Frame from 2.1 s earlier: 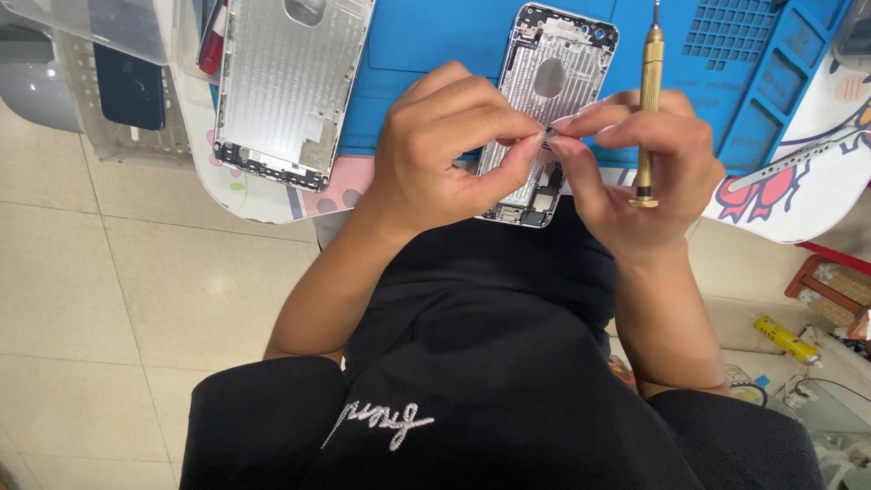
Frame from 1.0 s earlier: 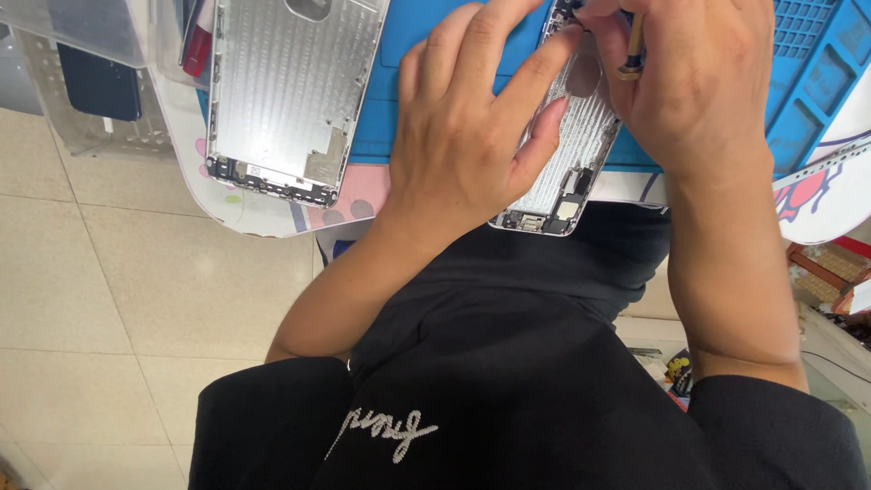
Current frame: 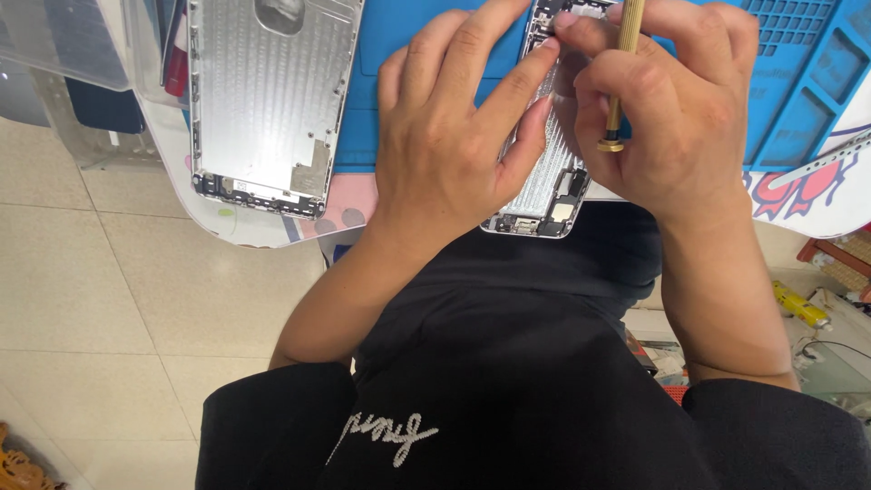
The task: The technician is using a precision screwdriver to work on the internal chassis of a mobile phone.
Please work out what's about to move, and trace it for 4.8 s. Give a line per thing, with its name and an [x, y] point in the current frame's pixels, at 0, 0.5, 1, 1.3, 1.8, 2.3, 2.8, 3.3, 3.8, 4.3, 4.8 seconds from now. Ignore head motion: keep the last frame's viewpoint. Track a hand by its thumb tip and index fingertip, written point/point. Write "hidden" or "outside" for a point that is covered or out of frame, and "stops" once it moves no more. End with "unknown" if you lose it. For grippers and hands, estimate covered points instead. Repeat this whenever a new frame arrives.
gold precision screwdriver: [626, 57] [639, 50] [828, 94] [846, 129] [851, 118] [822, 116] [819, 110] [809, 110] [695, 142] stops
tiny screw: hidden hidden hidden hidden [741, 55] [741, 55] [734, 59] [695, 48] [560, 133] [561, 134] [568, 132]
left hand: [535, 107]/[548, 43] [547, 103]/[549, 46] [555, 108]/[576, 74] [566, 105]/[592, 77] [573, 113]/[602, 87] [566, 109]/[595, 87] [569, 104]/[595, 80] [583, 131]/[591, 106] [583, 162]/[567, 116] [580, 151]/[564, 126] [577, 137]/[569, 129]
right hand: [625, 98]/[603, 93] [620, 93]/[603, 89] [759, 130]/[775, 97] [837, 177]/[836, 102] outside/[814, 107] [838, 136]/[769, 103] [841, 131]/[768, 98] [814, 124]/[811, 100] [694, 136]/[702, 112] stops

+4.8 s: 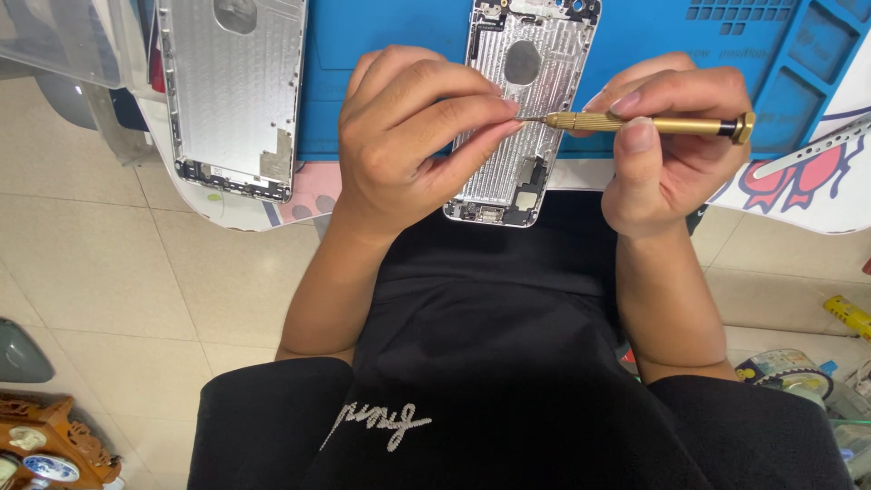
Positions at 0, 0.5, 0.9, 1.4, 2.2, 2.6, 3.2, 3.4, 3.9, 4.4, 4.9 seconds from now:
silver phone chassis with speaker module: [516, 106] [516, 106] [516, 106] [516, 106] [516, 106] [516, 106] [516, 106] [516, 106] [526, 110] [548, 151] [555, 313]
gold precision screwdriver: [640, 124] [655, 129] [642, 127] [643, 128] [640, 129] [640, 127] [727, 58] [679, 51] [657, 66] [753, 97] [695, 228]
tiny screw: [519, 118] [522, 115] [516, 120] [520, 121] [519, 124] [519, 122] hidden hidden hidden hidden [636, 126]
left hand: [523, 121]/[507, 112] [522, 117]/[510, 111] [521, 125]/[505, 119] [524, 125]/[509, 120] [521, 126]/[509, 122] [522, 128]/[507, 119] [482, 84]/[467, 54] [486, 99]/[468, 52] [493, 73]/[464, 87] [494, 138]/[490, 172] [501, 355]/[541, 182]
right hand: [631, 118]/[647, 97] [663, 121]/[638, 100] [638, 119]/[620, 109] [638, 114]/[621, 104] [634, 117]/[619, 107] [635, 115]/[619, 105] [725, 96]/[697, 57] [651, 81]/[626, 53] [629, 89]/[613, 66] [691, 148]/[712, 111] [605, 277]/[680, 240]

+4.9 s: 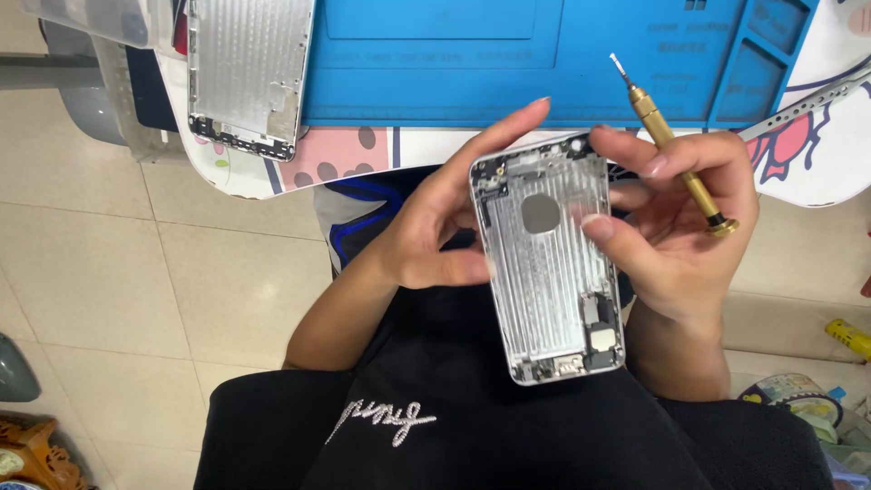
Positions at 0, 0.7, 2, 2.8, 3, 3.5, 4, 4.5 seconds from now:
silver phone chassis with speaker module: [548, 261] [571, 269] [613, 305] [598, 268] [605, 249] [605, 240] [603, 251] [595, 249]
gold precision screwdriver: [674, 147] [677, 129] [746, 267] [681, 366] [662, 394] [643, 344] [618, 330] [605, 326]
tiny screw: [612, 56] [619, 41] hidden hidden [532, 363] hidden hidden hidden
left hand: [493, 268]/[528, 112] [473, 283]/[540, 150] [464, 295]/[534, 158] [531, 342]/[487, 222] [547, 332]/[484, 227] [516, 308]/[480, 268] [528, 304]/[477, 280] [522, 309]/[469, 281]
right hand: [594, 209]/[662, 161] [594, 199]/[660, 141] [850, 311]/[782, 269] unknown

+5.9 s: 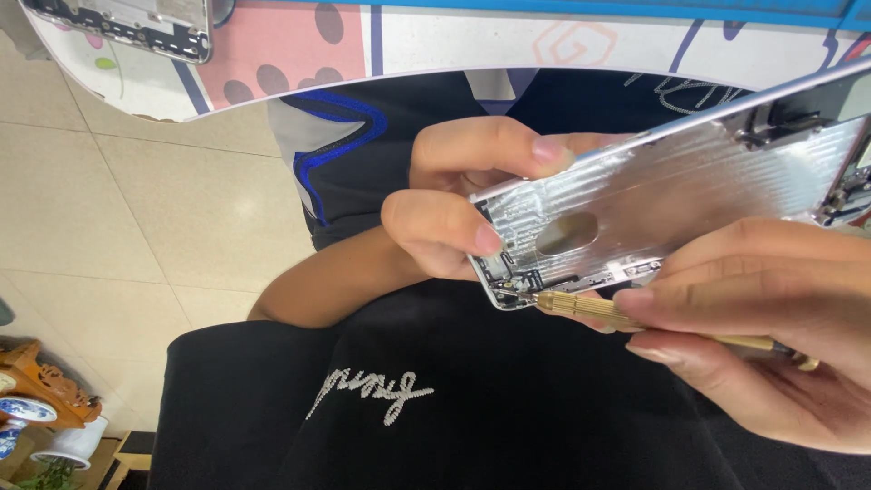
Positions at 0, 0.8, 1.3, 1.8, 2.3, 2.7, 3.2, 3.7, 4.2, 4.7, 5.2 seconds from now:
silver phone chassis with speaker module: [674, 200] [657, 202] [654, 213] [650, 206] [643, 205] [514, 252] [547, 272] [552, 272] [557, 272] [555, 273] [563, 268]
gold precision screwdriver: [660, 321] [630, 297] [600, 293] [584, 288] [600, 286] [757, 312] [550, 330] [551, 320] [547, 327] [550, 327] [555, 319]
left hand: [580, 296]/[493, 223] [582, 320]/[475, 220] [580, 322]/[483, 211] [568, 311]/[473, 199] [568, 325]/[494, 166] [415, 284]/[600, 95] [445, 288]/[670, 169] [456, 294]/[667, 165] [442, 297]/[665, 173] [455, 303]/[668, 171] [458, 288]/[658, 161]
right hand: [646, 354]/[633, 296] [601, 340]/[613, 246] [610, 336]/[595, 283] [594, 321]/[583, 269] [596, 307]/[611, 258] [683, 322]/[701, 285] [539, 308]/[520, 266] [538, 296]/[523, 241] [542, 299]/[536, 260] [548, 299]/[530, 263] [543, 304]/[534, 245]

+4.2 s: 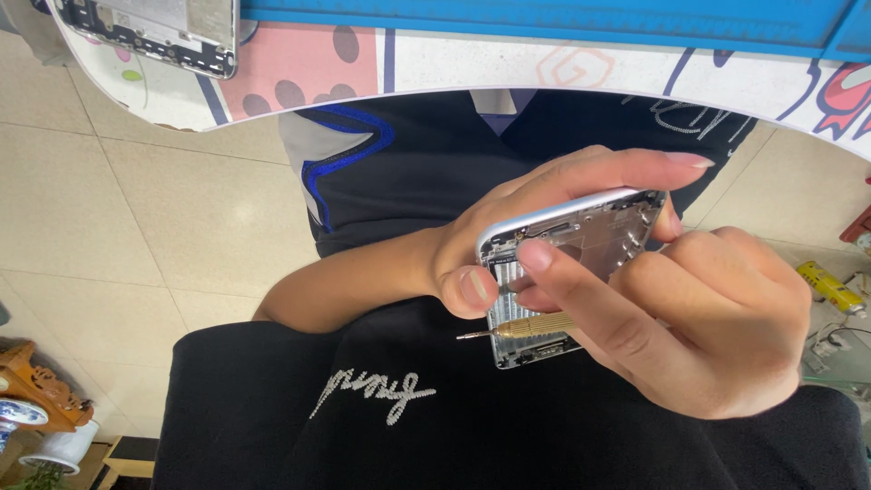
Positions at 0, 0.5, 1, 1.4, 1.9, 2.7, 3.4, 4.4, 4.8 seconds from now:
silver phone chassis with speaker module: [566, 269] [563, 270] [571, 265] [569, 244] [570, 249] [574, 240] [562, 250] [553, 211] [564, 206]
gold precision screwdriver: [551, 324] [553, 324] [559, 317] [715, 214] [734, 198] [742, 195] [714, 185] [544, 251] [503, 257]
left hand: [454, 291]/[672, 173] [467, 298]/[674, 172] [469, 282]/[665, 162] [499, 189]/[619, 112] [496, 185]/[567, 133] [492, 184]/[571, 125] [453, 184]/[627, 118] [375, 212]/[491, 150] [382, 225]/[465, 161]
right hand: [545, 297]/[543, 257] [550, 296]/[536, 260] [545, 302]/[542, 242] [632, 242]/[657, 232] [622, 241]/[660, 250] [625, 235]/[664, 245] [615, 240]/[655, 243] [523, 252]/[561, 230] [495, 270]/[515, 235]

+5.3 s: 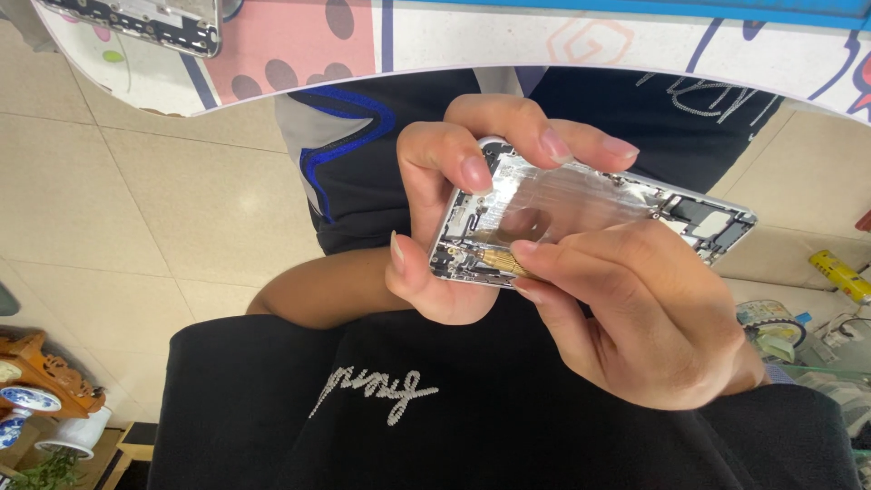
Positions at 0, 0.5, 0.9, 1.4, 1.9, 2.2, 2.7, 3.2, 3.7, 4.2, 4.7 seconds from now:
silver phone chassis with speaker module: [582, 218] [578, 216] [580, 214] [579, 215] [582, 208] [577, 208] [574, 206] [574, 206] [534, 243] [527, 248] [556, 176]
gold precision screwdriver: [517, 264] [513, 264] [517, 262] [517, 263] [523, 261] [507, 251] [503, 250] [504, 250] [712, 315] [729, 191] [760, 190]
left hand: [386, 235]/[479, 169] [389, 233]/[475, 169] [391, 232]/[478, 164] [394, 229]/[479, 164] [417, 219]/[486, 172] [411, 206]/[491, 170] [416, 211]/[498, 168] [411, 214]/[498, 171] [368, 132]/[536, 157] [423, 85]/[568, 180] [407, 5]/outside
right hand: [508, 285]/[528, 247] [504, 284]/[526, 251] [507, 277]/[531, 247] [510, 275]/[533, 248] [508, 271]/[528, 240] [497, 267]/[514, 244] [509, 257]/[528, 245] [508, 262]/[531, 256] [642, 303]/[698, 294] [748, 232]/[697, 230] [648, 208]/[694, 240]

